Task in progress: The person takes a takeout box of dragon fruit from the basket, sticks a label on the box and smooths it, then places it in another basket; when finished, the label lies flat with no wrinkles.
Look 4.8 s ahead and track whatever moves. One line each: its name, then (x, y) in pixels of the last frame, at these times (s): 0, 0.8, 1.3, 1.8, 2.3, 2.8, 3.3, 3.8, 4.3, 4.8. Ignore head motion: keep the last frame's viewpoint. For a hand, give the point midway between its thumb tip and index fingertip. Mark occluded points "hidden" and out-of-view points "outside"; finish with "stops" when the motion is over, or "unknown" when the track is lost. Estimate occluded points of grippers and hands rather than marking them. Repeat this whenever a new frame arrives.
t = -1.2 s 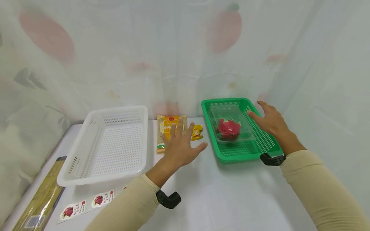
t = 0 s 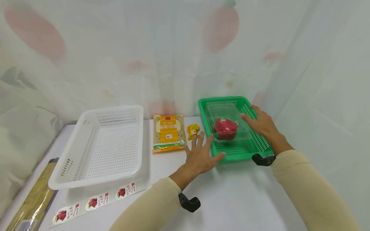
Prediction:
clear takeout box with dragon fruit: (228, 124) (228, 124) (228, 124) (228, 124) (228, 122) (228, 122) (232, 119) (234, 115) (234, 112) (225, 113)
left hand: (215, 144) (219, 146) (219, 146) (219, 146) (219, 146) (219, 146) (218, 146) (219, 146) (217, 137) (202, 114)
right hand: (244, 110) (239, 113) (238, 118) (237, 124) (237, 122) (239, 119) (244, 114) (252, 114) (252, 112) (241, 110)

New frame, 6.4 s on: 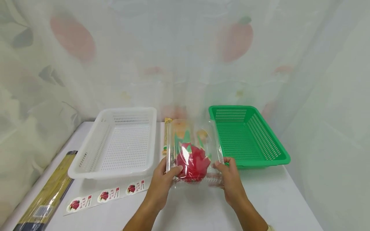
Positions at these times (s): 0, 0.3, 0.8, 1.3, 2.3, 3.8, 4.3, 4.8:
clear takeout box with dragon fruit: (193, 155) (191, 160) (189, 168) stops
left hand: (175, 160) (173, 167) (171, 173) (171, 175) (171, 172) (130, 181) (102, 186) (75, 193)
right hand: (214, 161) (211, 168) (207, 176) (206, 176) (207, 172) stops

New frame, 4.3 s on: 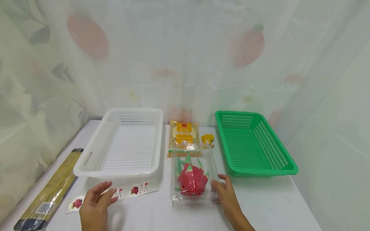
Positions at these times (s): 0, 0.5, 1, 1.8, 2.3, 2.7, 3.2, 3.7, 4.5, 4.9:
white strip of label backing paper: (117, 194) (117, 194) (117, 194) (117, 194) (113, 195) (115, 195) (106, 194) (98, 193) (101, 186) (109, 184)
dragon fruit label sticker: (78, 203) (78, 203) (78, 203) (78, 203) (82, 202) (85, 199) (74, 195) (66, 192) (74, 179) (87, 173)
left hand: (106, 185) (79, 192) (66, 198) (72, 201) (71, 206) (67, 203) (54, 198) (43, 195) (55, 178) (71, 171)

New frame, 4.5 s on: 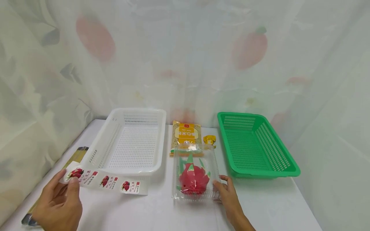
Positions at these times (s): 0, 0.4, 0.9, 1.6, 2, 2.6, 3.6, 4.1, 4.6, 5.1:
white strip of label backing paper: (108, 182) (115, 180) (125, 176) (144, 177) (154, 181) (163, 185) (167, 186) (165, 184) (163, 180) (162, 182)
dragon fruit label sticker: (81, 175) (93, 169) (113, 163) (136, 162) (148, 165) (160, 172) (169, 178) (166, 174) (164, 174) (168, 175)
left hand: (63, 174) (78, 168) (100, 160) (125, 158) (138, 162) (154, 167) (163, 169) (158, 161) (153, 159) (145, 155)
right hand: (213, 179) (214, 179) (214, 180) (216, 178) (217, 173) (196, 159) (165, 167) (164, 169) (165, 171) (167, 170)

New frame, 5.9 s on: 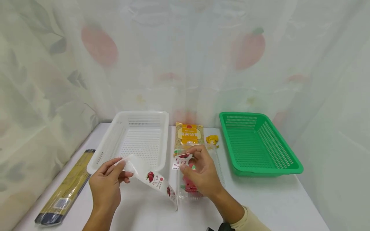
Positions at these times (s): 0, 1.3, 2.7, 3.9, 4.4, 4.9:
white strip of label backing paper: (152, 178) (129, 191) (124, 194) stops
dragon fruit label sticker: (182, 161) (186, 160) (191, 159) (198, 160) (200, 159) (201, 160)
left hand: (118, 160) (89, 193) (81, 192) (124, 175) (142, 173) (163, 175)
right hand: (179, 161) (185, 160) (190, 159) (196, 158) (198, 158) (200, 158)

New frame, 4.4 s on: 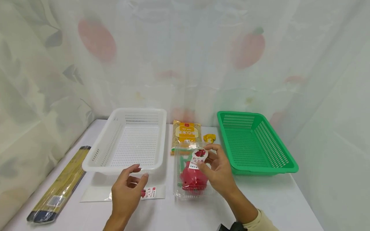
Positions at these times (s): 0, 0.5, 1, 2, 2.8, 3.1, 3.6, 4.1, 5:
left hand: (140, 171) (160, 173) (174, 168) (183, 168) stops

